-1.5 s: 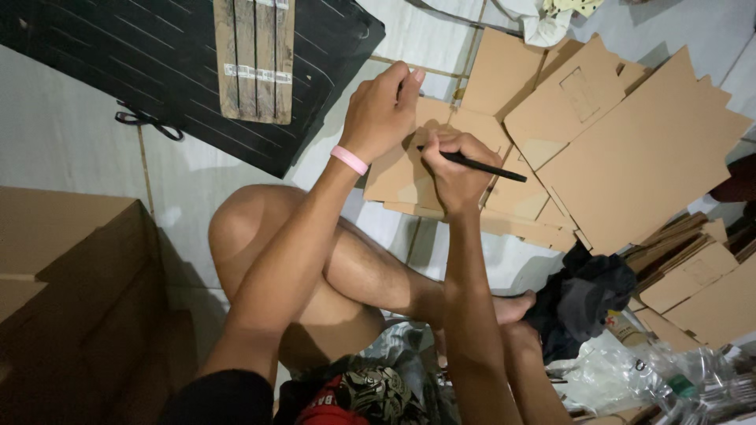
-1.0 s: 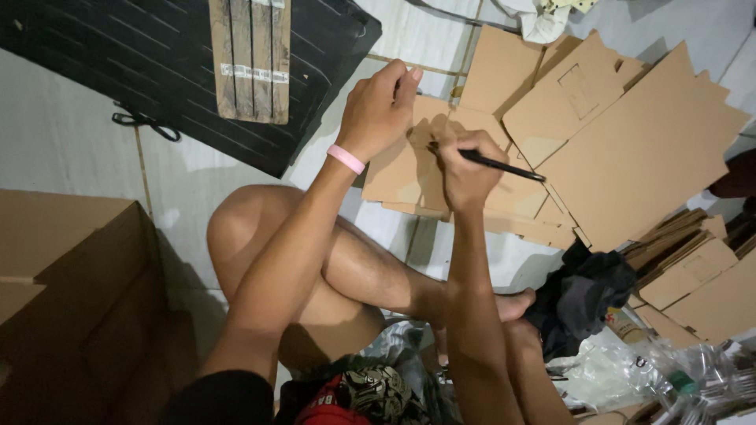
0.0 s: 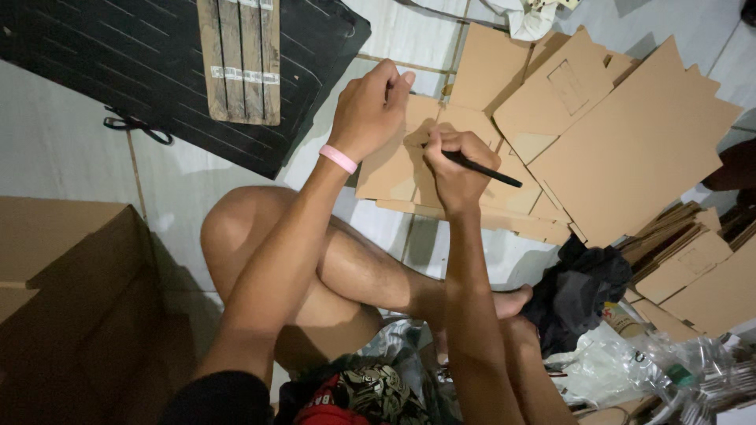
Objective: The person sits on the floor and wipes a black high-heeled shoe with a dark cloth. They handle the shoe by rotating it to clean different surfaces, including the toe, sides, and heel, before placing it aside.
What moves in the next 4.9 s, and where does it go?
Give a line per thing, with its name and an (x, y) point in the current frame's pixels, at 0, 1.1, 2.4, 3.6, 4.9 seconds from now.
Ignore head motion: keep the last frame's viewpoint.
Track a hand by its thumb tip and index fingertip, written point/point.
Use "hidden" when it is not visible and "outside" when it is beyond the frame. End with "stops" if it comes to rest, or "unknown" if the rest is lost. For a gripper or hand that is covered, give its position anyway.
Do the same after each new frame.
black pen: (474, 165) (646, 174) (636, 249) (714, 265) outside
bunch of flat cardboard box blanks: (614, 139) (573, 152) (574, 272) (595, 251) outside
left hand: (410, 77)/(392, 97) (447, 111)/(426, 56) (443, 211)/(442, 179) (414, 183)/(412, 129) (632, 222)/(611, 175)
right hand: (435, 133)/(440, 149) (641, 165)/(638, 175) (646, 235)/(632, 216) outside/(709, 198) (688, 379)/(649, 342)

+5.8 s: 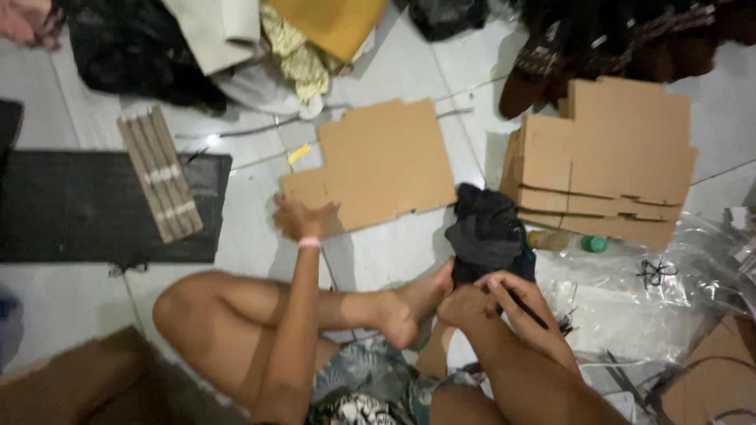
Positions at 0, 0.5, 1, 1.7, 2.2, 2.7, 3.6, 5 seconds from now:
black pen: (524, 307) (516, 301) (492, 298) (494, 290) (504, 312) (500, 315) (511, 308) (454, 167)
flat brown cardboard box blank: (378, 163) (412, 133) (433, 96) stops
dark cloth: (487, 234) (487, 234) (481, 234) (391, 177) (368, 90) stops
blue lighter: hidden hidden hidden hidden (416, 170) (416, 170) (416, 173) (405, 98)
left hand: (334, 211)/(279, 200) (344, 157)/(343, 153) (472, 277)/(473, 240) (383, 199)/(379, 182) (445, 246)/(450, 227) (453, 290)/(463, 290) (414, 199)/(418, 191) (353, 230)/(338, 217)
right hand: (490, 279)/(478, 286) (492, 309)/(481, 282) (491, 262)/(488, 259) (492, 260)/(491, 257) (511, 256)/(512, 260) (490, 269)/(505, 261) (519, 290)/(522, 285) (444, 163)/(442, 160)

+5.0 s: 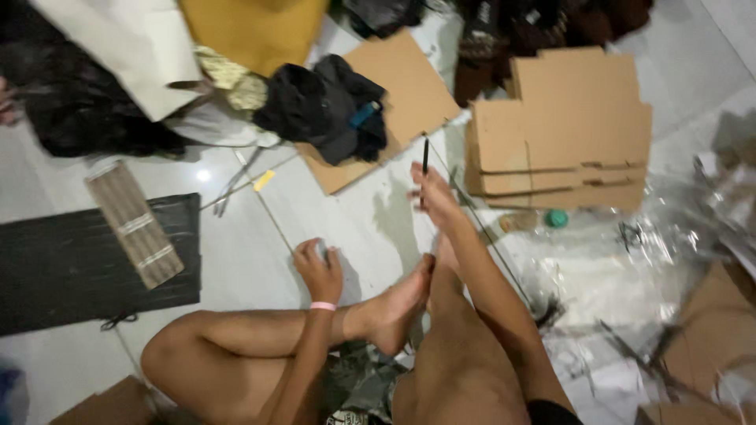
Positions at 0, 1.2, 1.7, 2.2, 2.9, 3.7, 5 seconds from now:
black pen: (424, 169) (385, 100) (385, 100) (385, 100) (385, 100) hidden hidden
small bottle with green cap: (533, 221) (581, 257) (656, 359) hidden hidden hidden hidden
left hand: (335, 249)/(318, 239) (382, 254)/(383, 248) (365, 255)/(362, 247) outside (28, 138)/(58, 128) outside (101, 123)/(84, 117)
right hand: (411, 167)/(410, 164) (564, 244)/(586, 239) (646, 333)/(654, 341) (469, 219)/(482, 215) (230, 220)/(232, 201) (235, 99)/(240, 78) outside

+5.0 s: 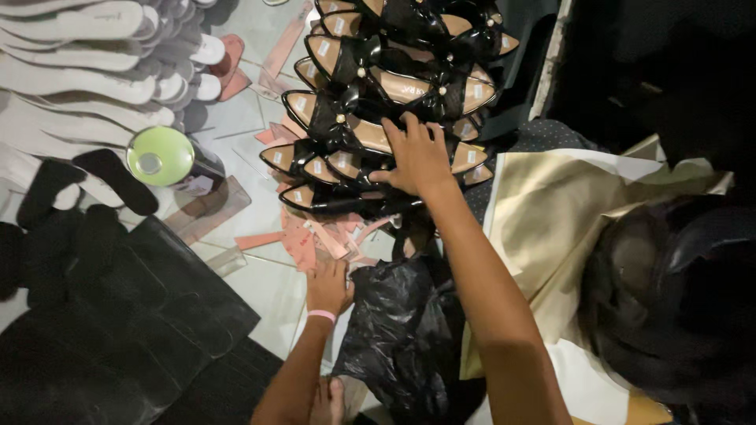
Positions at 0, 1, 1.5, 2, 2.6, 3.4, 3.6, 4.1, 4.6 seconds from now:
pair of black pointed shoes: (384, 132) (540, 328) (517, 315) (518, 318) outside outside outside hidden hidden
pair of black pointed shoes: (399, 77) (399, 77) (399, 77) (398, 62) (477, 218) (533, 408) (516, 404) outside outside
pair of black pointed shoes: (419, 24) (419, 24) (419, 24) (419, 24) (419, 24) (419, 24) (419, 24) (419, 24) (411, 54)
left hand: (351, 283)/(344, 267) (352, 272)/(344, 260) (427, 164)/(429, 114) (406, 122)/(428, 46) (451, 298)/(473, 236) outside outside (372, 256)/(366, 255) (381, 284)/(376, 273)
right hand: (367, 178)/(382, 112) (498, 354)/(521, 298) (493, 344)/(515, 289) (478, 341)/(505, 297) outside/(589, 419) outside outside (590, 379)/(597, 358) (465, 15)/(482, 17)

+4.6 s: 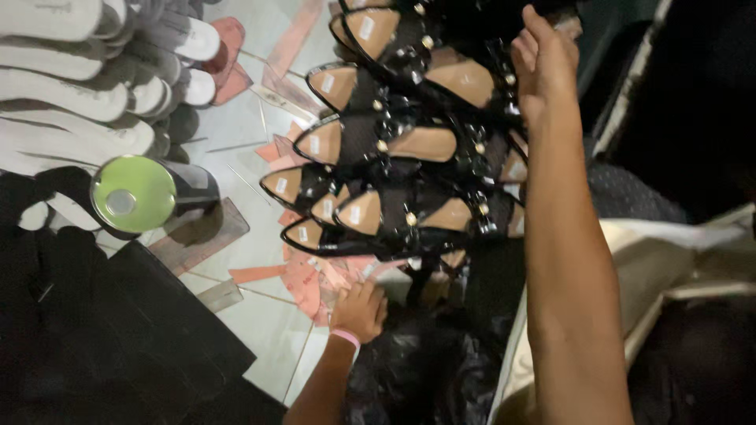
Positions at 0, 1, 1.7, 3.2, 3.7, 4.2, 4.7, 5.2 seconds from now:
pair of black pointed shoes: (455, 59) outside outside outside stops
left hand: (385, 303)/(381, 290) (371, 266)/(364, 266) outside outside outside outside outside outside
right hand: outside/(550, 1) outside outside outside outside outside outside outside

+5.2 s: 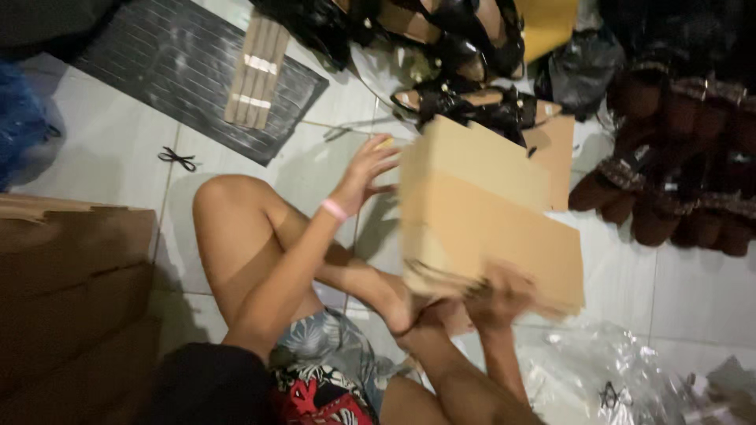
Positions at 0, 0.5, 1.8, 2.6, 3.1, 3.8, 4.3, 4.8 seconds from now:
bunch of flat cardboard box blanks: (484, 218) (445, 199) (468, 153) (468, 153) (468, 153) (468, 153) (468, 153) hidden
stack of flat cardboard box blanks: (478, 277) (432, 257) (426, 263) stops
folding cardboard shoe box: (490, 224) (441, 215) (447, 224) (444, 228) (444, 232) (442, 235) (441, 221) (452, 213)
left hand: (380, 155)/(386, 140) (386, 227)/(352, 190) (385, 209)/(390, 172) (394, 221)/(414, 217) (407, 218)/(417, 198) (401, 196)/(402, 185) (407, 149)/(400, 151) outside/(400, 4)
right hand: (468, 277)/(484, 262) (469, 244)/(480, 231) (444, 231)/(469, 217) (482, 262)/(490, 247) (509, 253)/(491, 253) (492, 258)/(511, 233) (467, 284)/(475, 256) (450, 274)/(478, 249)

